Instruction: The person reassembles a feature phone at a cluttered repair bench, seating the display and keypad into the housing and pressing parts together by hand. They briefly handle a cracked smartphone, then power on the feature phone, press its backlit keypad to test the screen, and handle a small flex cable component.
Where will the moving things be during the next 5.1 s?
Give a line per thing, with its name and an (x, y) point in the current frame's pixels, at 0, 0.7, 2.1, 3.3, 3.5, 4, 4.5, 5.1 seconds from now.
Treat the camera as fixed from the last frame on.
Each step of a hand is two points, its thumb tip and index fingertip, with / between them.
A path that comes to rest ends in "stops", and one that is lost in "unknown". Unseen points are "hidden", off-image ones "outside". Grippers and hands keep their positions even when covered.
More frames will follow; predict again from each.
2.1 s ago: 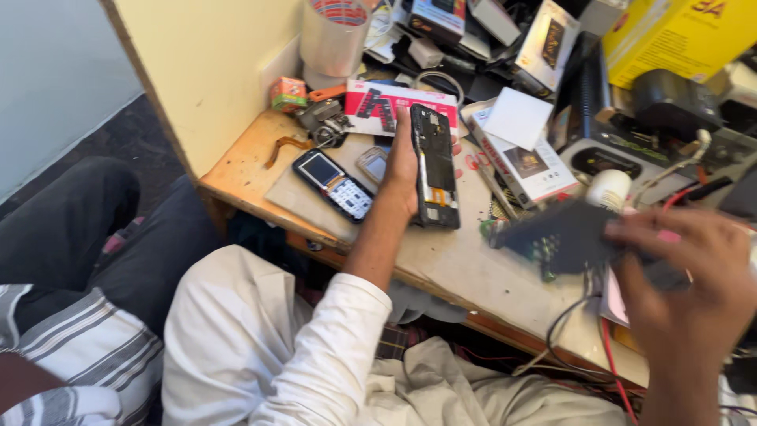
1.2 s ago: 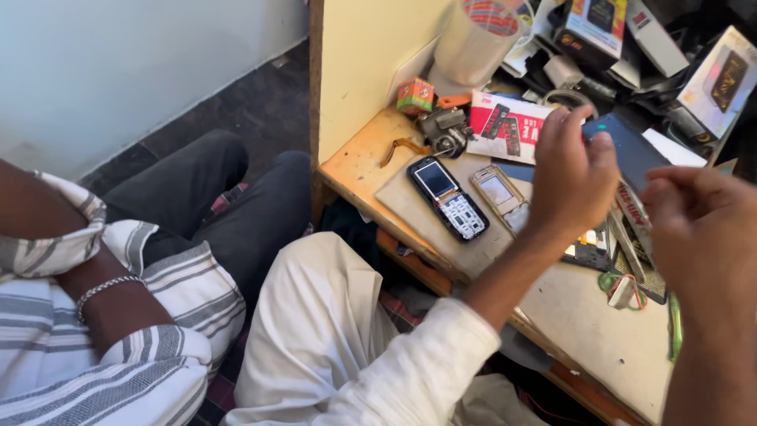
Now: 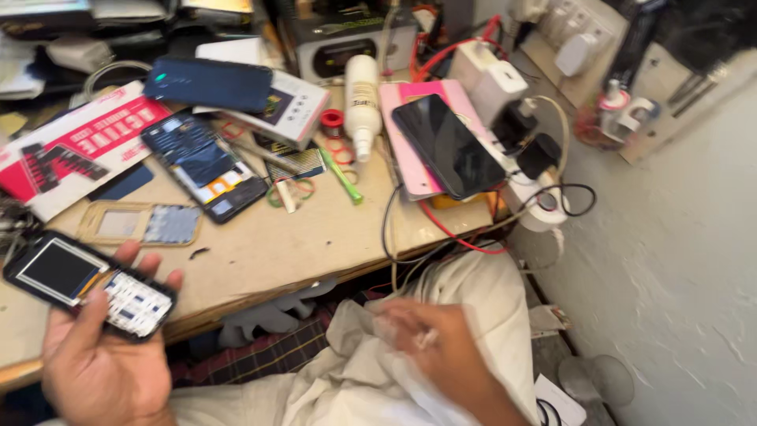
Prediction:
black feature phone with exposed keypad: (91, 285) (165, 274) (202, 268) (195, 272) (189, 274) (186, 274) (194, 271) (288, 241)
black portable mobile printer: hidden hidden outside (271, 58) (246, 133) (245, 153) outside outside
beige charging cable: (394, 266) (382, 254) (365, 226) (354, 233) (357, 245) (354, 251) (212, 121) outside
left hand: (92, 294)/(88, 255) (144, 276)/(160, 246) (173, 265)/(198, 242) (164, 271)/(189, 244) (158, 274)/(182, 245) (153, 275)/(176, 248) (165, 271)/(181, 242) (274, 250)/(277, 233)
right hand: (402, 326)/(390, 315) (388, 289)/(375, 285) outside (310, 75)/(313, 9) (297, 147)/(271, 49) (291, 162)/(261, 66) outside outside

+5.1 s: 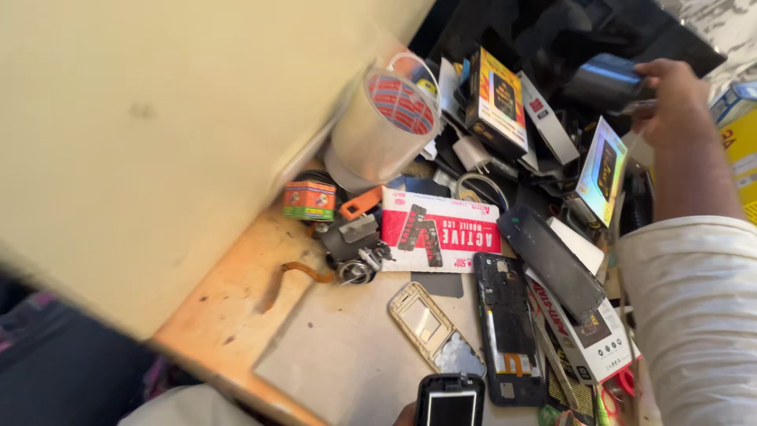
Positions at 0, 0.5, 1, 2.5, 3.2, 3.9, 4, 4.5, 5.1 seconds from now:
black feature phone with exposed keypad: (451, 408) outside outside outside outside outside outside outside outside
black portable mobile printer: (606, 83) (555, 112) hidden hidden hidden hidden hidden hidden hidden
beige charging cable: (615, 225) (592, 222) outside outside outside outside outside outside outside
right hand: (637, 56)/(645, 69) (590, 97)/(591, 96) outside outside outside outside outside outside outside

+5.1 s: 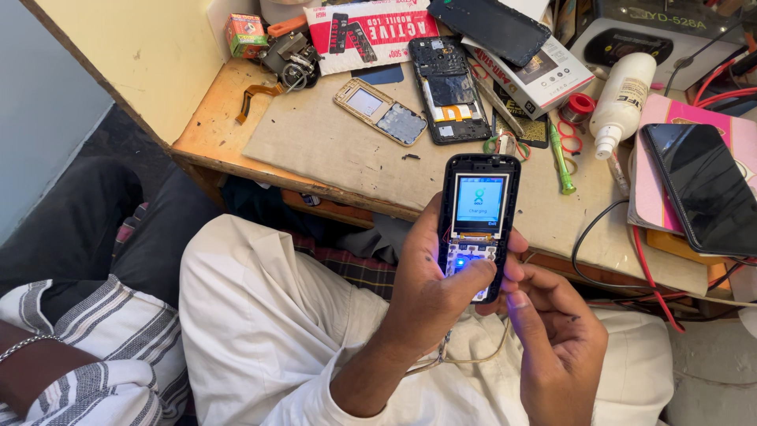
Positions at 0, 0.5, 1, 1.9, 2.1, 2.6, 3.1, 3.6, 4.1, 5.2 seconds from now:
black feature phone with exposed keypad: (477, 227) (476, 227) (477, 229) (475, 236) (475, 237) (477, 236) (480, 234) (481, 235) (425, 196) (369, 176)
beige charging cable: (440, 360) (439, 360) (440, 360) (439, 361) (439, 361) (441, 361) (441, 362) (442, 362) (416, 348) (407, 355)
left hand: (493, 257)/(492, 207) (494, 257)/(494, 211) (492, 257)/(495, 213) (490, 260)/(494, 213) (490, 262)/(493, 213) (491, 265)/(495, 214) (473, 252)/(493, 213) (474, 253)/(492, 212) (376, 181)/(445, 176) (327, 177)/(374, 145)
right hand: (514, 294)/(510, 267) (512, 294)/(510, 266) (513, 294)/(510, 267) (513, 297)/(510, 271) (513, 296)/(510, 271) (512, 295)/(512, 268) (515, 295)/(518, 266) (514, 296)/(514, 268) (429, 291)/(430, 278) (414, 264)/(419, 253)

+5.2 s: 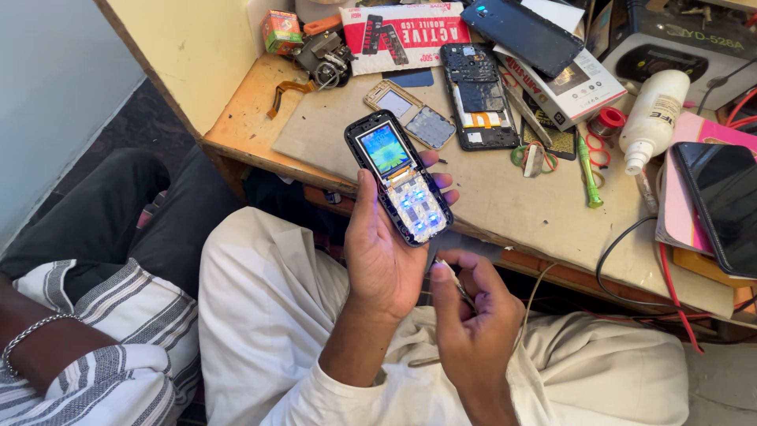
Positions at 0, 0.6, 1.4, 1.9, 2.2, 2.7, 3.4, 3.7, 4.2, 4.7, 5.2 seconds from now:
black feature phone with exposed keypad: (399, 179) (320, 170) (360, 162) (392, 178) (405, 181) (412, 182) (419, 182) (425, 184) (425, 187) (424, 199) (433, 214)
beige charging cable: (428, 360) (449, 311) stops
tiny black plastic piece: (438, 161) (438, 161) (440, 166) (434, 193) (444, 188) (436, 188) hidden hidden hidden hidden hidden
left hand: (358, 176)/(406, 148) (279, 163)/(319, 135) (357, 163)/(362, 135) (399, 190)/(389, 147) (413, 198)/(398, 149) (418, 198)/(406, 151) (427, 202)/(408, 150) (430, 206)/(414, 153) (439, 205)/(422, 157) (443, 218)/(432, 174) (449, 233)/(440, 184)
right hand: (437, 269)/(442, 258) (447, 214)/(448, 205) (451, 174)/(453, 165) (448, 205)/(446, 191) (456, 201)/(456, 184) (453, 205)/(447, 182) (457, 203)/(447, 183) (463, 208)/(465, 189) (472, 220)/(471, 200) (463, 227)/(464, 208) (462, 248)/(468, 222)

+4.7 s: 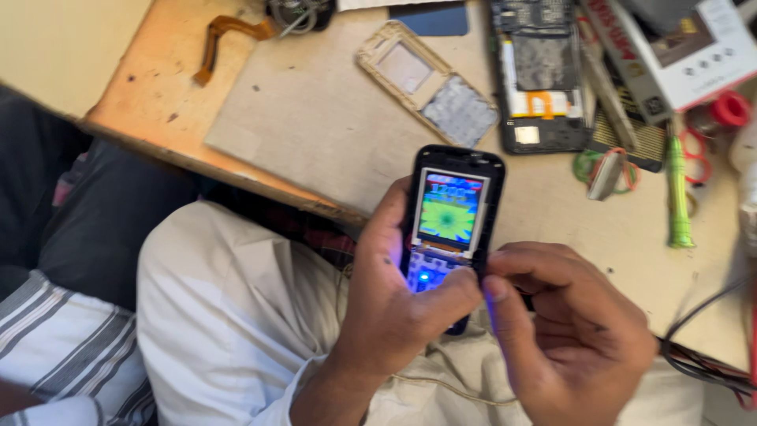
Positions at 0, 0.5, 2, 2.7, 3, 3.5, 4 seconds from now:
black feature phone with exposed keypad: (446, 239) (456, 261) (511, 287) (524, 303) (526, 304) (533, 307) (525, 307)
left hand: (474, 275)/(460, 199) (479, 296)/(469, 211) (530, 332)/(526, 249) (534, 366)/(540, 259) (535, 362)/(539, 260) (544, 367)/(546, 264) (533, 362)/(545, 262)
right hand: (496, 279)/(503, 255) (495, 316)/(512, 288) (552, 318)/(564, 298) (566, 335)/(578, 323) (566, 337)/(575, 325) (572, 339)/(584, 327) (559, 337)/(571, 323)

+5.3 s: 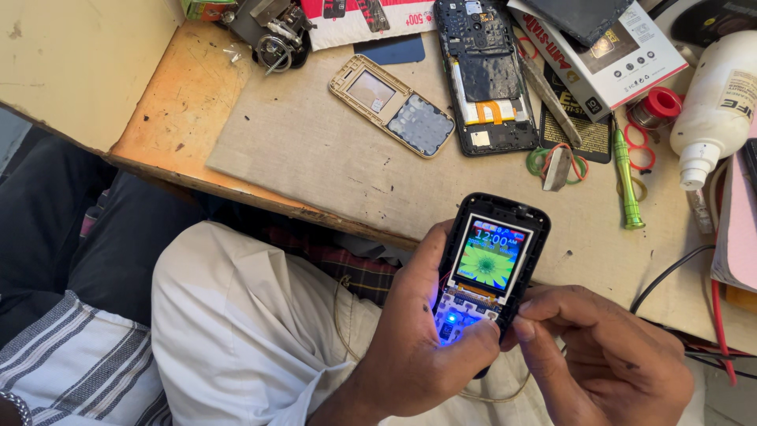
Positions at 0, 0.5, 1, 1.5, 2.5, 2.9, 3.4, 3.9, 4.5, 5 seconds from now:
black feature phone with exposed keypad: (483, 284) (431, 234) (348, 197) (328, 192) (313, 188) (313, 188) (325, 190) (392, 214) (420, 231) (406, 218)
gold feature phone front housing: (392, 105) (392, 105) (376, 90) (375, 92) (391, 135) (406, 108) (418, 91) (471, 175) (476, 197) (411, 213)
left hand: (494, 328)/(495, 237) (433, 233)/(441, 183) (348, 194)/(350, 147) (332, 188)/(324, 141) (281, 184)/(298, 140) (274, 183)/(297, 138) (294, 181)/(313, 137) (422, 224)/(386, 159) (375, 231)/(396, 170) (366, 240)/(392, 169)
right hand: (522, 320)/(530, 303) (510, 265)/(514, 228) (397, 131)/(402, 71) (400, 132)/(393, 77) (407, 174)/(407, 129) (424, 129)/(430, 103) (429, 135)/(444, 76) (503, 196)/(480, 181) (487, 219)/(493, 186) (437, 247)/(436, 199)

